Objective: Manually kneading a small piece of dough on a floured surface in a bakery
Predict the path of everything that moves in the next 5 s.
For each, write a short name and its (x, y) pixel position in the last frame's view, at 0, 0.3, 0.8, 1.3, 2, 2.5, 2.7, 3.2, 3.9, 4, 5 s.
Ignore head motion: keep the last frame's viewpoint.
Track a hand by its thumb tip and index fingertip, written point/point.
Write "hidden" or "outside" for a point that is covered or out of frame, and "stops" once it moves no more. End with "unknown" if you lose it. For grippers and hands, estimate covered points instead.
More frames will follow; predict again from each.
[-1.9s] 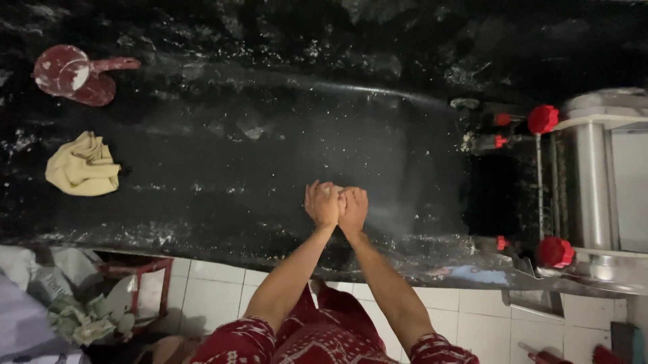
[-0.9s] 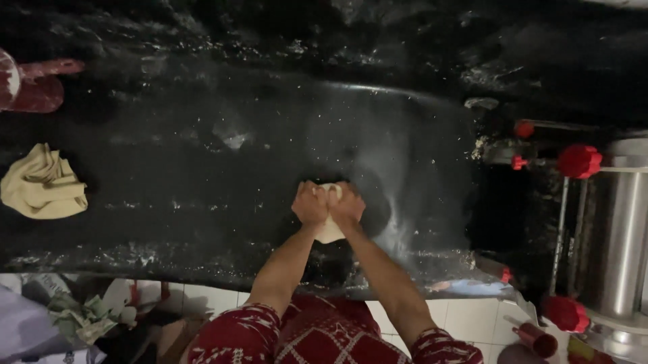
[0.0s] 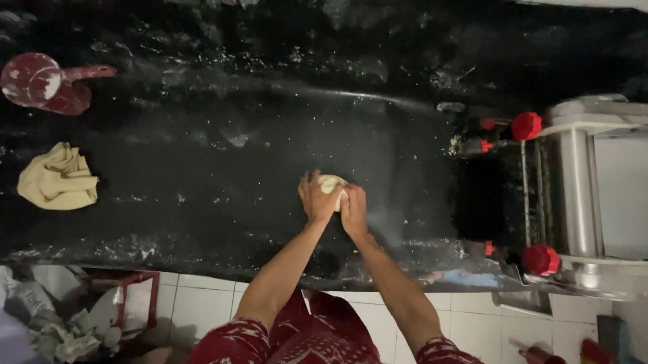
small pale dough lump: (331, 190) (330, 188) (330, 184) (333, 178) (315, 200) (318, 198) (319, 194) (320, 188) (320, 188) (323, 188) (321, 177)
left hand: (339, 186)/(318, 170) (335, 177)/(318, 169) (320, 164)/(316, 167) (325, 157)/(318, 161) (317, 186)/(296, 179) (308, 169)/(304, 168) (312, 164)/(309, 166) (316, 163)/(303, 169) (328, 174)/(309, 172) (332, 178)/(318, 177) (311, 159)/(318, 166)
right hand: (343, 193)/(340, 189) (338, 173)/(337, 167) (334, 160)/(338, 166) (350, 157)/(347, 159) (328, 193)/(330, 188) (320, 173)/(329, 177) (322, 171)/(330, 175) (330, 159)/(333, 165) (335, 178)/(337, 173) (339, 183)/(342, 177) (331, 159)/(335, 159)

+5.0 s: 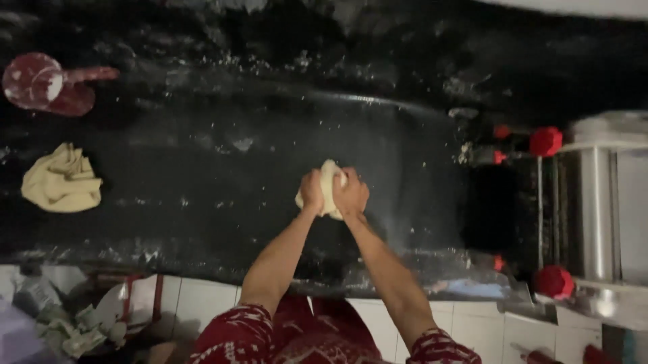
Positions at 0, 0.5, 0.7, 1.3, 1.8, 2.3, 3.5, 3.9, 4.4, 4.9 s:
small pale dough lump: (327, 189) (314, 200) (317, 201) (316, 196) (320, 196) (320, 220) (317, 217) (313, 212) (317, 212) (314, 202)
left hand: (317, 171)/(325, 177) (319, 176)/(302, 182) (309, 178)/(302, 184) (301, 172)/(302, 178) (297, 171)/(301, 176) (329, 210)/(308, 200) (314, 192)/(310, 196) (317, 205)/(308, 195) (312, 195)/(307, 197) (307, 173)/(305, 182)
right hand: (338, 173)/(342, 172) (323, 188)/(323, 189) (323, 186)/(322, 189) (316, 179)/(318, 175) (335, 173)/(333, 173) (338, 214)/(340, 215) (330, 198)/(329, 204) (322, 204)/(324, 212) (320, 192)/(319, 193) (321, 178)/(323, 187)

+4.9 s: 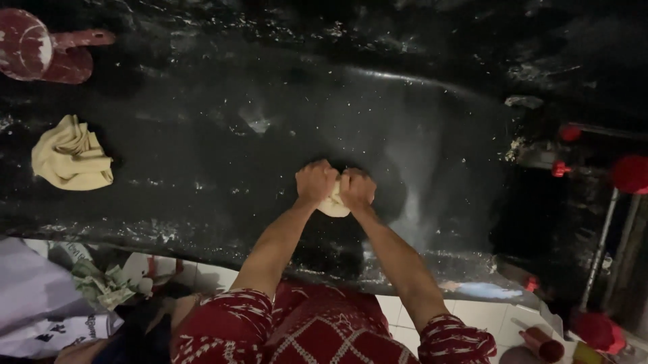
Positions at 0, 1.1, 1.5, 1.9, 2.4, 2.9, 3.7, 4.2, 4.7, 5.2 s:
small pale dough lump: (334, 198) (330, 203) (334, 197) (333, 185) (324, 191) (330, 225) (329, 223) (332, 225) (326, 217) (344, 207)
left hand: (329, 168)/(326, 176) (323, 183)/(315, 176) (323, 166)/(322, 165) (321, 149)/(320, 157) (323, 153)/(321, 152) (323, 188)/(321, 193) (316, 195)/(318, 199) (316, 197)/(317, 199) (315, 185)/(316, 191) (343, 189)/(337, 182)
right hand: (344, 172)/(345, 180) (341, 212)/(337, 204) (325, 175)/(329, 171) (328, 143)/(336, 154) (323, 174)/(330, 178) (344, 209)/(346, 200) (336, 192)/(337, 194) (339, 191)/(338, 195) (330, 203)/(332, 205) (352, 190)/(356, 180)

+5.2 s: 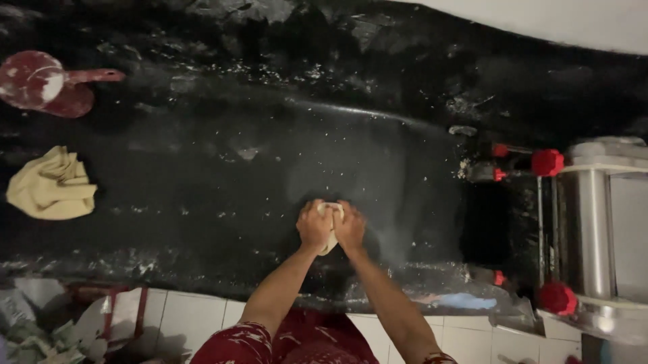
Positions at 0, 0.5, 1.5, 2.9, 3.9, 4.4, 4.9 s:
small pale dough lump: (330, 226) (330, 219) (315, 246) (332, 222) (326, 215) (327, 217) (328, 231)
left hand: (328, 208)/(322, 203) (315, 195)/(315, 199) (305, 217)/(309, 220) (323, 192)/(323, 198) (313, 187)/(316, 204) (314, 190)/(317, 205) (328, 202)/(323, 208)
right hand: (336, 209)/(338, 201) (330, 198)/(332, 196) (307, 222)/(311, 222) (341, 193)/(338, 200) (328, 183)/(327, 185) (331, 177)/(333, 189) (336, 217)/(339, 212)

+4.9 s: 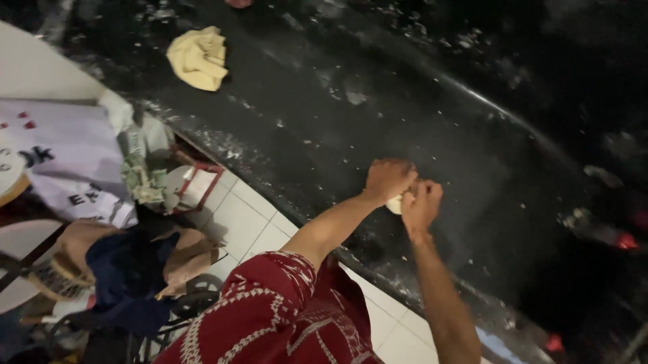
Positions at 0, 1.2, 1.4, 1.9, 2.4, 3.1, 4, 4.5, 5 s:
small pale dough lump: (398, 200) (394, 180) (400, 178) (394, 191) (392, 181) (398, 177) (417, 200) (415, 186) (418, 195)
left hand: (415, 172)/(405, 176) (392, 151)/(383, 164) (402, 156)/(395, 157) (387, 160)/(375, 162) (382, 152)/(380, 163) (394, 151)/(388, 165) (412, 182)/(419, 180) (414, 165)/(409, 175) (416, 184)/(418, 175)
right hand: (412, 192)/(417, 189) (409, 141)/(407, 152) (428, 150)/(420, 157) (402, 192)/(409, 183) (410, 179)/(408, 180) (426, 175)/(419, 177) (435, 176)/(431, 175) (427, 175)/(428, 169) (440, 190)/(439, 175)

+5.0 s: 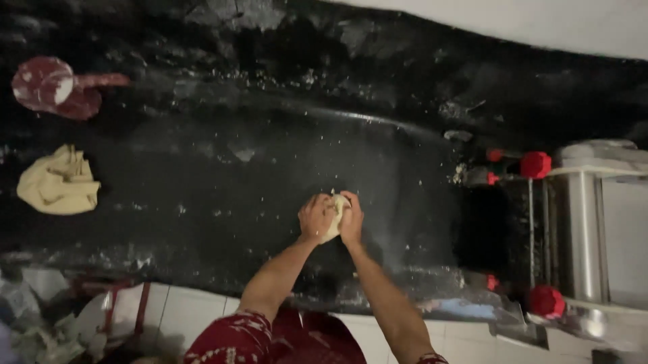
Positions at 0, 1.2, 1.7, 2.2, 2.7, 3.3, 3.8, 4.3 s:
small pale dough lump: (334, 216) (327, 224) (328, 226) (327, 229) (324, 229) (324, 220) (326, 220) (330, 240)
left hand: (330, 207)/(328, 199) (326, 196)/(322, 208) (327, 197)/(323, 206) (321, 212)/(316, 216) (318, 214)/(317, 217) (320, 194)/(316, 201) (322, 187)/(318, 190) (327, 209)/(323, 220)
right hand: (348, 205)/(342, 193) (340, 192)/(334, 197) (346, 193)/(340, 198) (338, 222)/(334, 210) (322, 210)/(324, 204) (334, 191)/(331, 188) (335, 187)/(335, 183) (342, 242)/(346, 237)

